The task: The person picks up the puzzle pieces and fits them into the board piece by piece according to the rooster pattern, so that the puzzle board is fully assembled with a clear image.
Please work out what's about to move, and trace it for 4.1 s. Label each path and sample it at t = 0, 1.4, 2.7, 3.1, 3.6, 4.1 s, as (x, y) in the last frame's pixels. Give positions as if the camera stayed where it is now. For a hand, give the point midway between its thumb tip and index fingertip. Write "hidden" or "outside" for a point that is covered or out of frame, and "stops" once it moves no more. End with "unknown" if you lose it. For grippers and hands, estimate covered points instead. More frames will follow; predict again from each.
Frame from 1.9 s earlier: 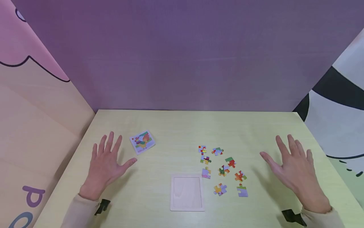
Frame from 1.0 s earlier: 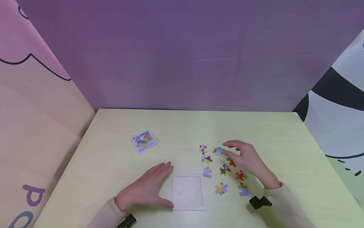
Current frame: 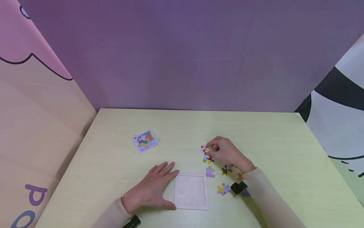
square wooden puzzle board: (191, 191) (191, 187) (191, 182) stops
rooster head puzzle piece: (205, 149) (198, 157) (182, 172) stops
left hand: (184, 185) (184, 182) (185, 177) unknown
right hand: (213, 148) (207, 156) (192, 171) (190, 171) (190, 171) (192, 168)

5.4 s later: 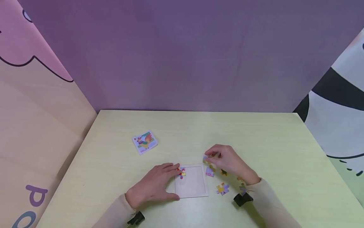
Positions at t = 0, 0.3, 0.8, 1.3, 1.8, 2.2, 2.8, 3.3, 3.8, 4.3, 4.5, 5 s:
light blue puzzle piece: (219, 151) (219, 151) (219, 151) (219, 151) (219, 151) (219, 151) (220, 155) (219, 155) (219, 153) (216, 154) (213, 156) (208, 159)
right hand: (212, 157) (214, 157) (214, 159) (214, 159) (223, 150) (227, 148) (225, 153) (226, 155) (227, 152) (223, 154) (221, 156) (216, 159)

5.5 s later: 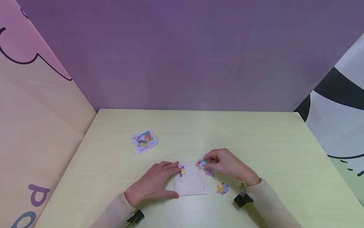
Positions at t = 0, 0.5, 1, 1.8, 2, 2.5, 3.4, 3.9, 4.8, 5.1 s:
light blue puzzle piece: (202, 163) (194, 168) (188, 169) stops
right hand: (210, 163) (202, 167) (196, 168) (196, 169) (196, 170) (196, 168) (195, 165) (211, 157) (238, 161) (238, 161)

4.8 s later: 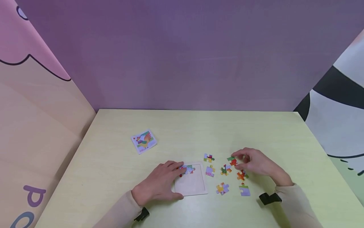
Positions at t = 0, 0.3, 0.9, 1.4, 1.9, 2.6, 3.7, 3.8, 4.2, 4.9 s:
green and red corner puzzle piece: (233, 161) (233, 161) (232, 162) (220, 162) (209, 164) (198, 168) (196, 169) (196, 169) (195, 166) (199, 168)
right hand: (238, 161) (238, 161) (237, 161) (228, 163) (216, 165) (204, 168) (202, 168) (202, 168) (204, 162) (200, 169)

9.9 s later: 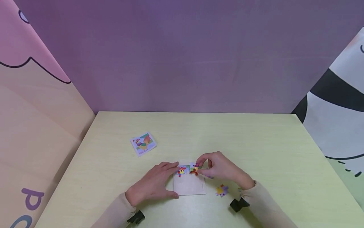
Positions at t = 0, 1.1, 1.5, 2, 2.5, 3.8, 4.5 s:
blue, yellow and purple puzzle piece: (195, 169) (181, 179) stops
right hand: (204, 168) (189, 177) (190, 178) (188, 176) (216, 161) (229, 169) (228, 168)

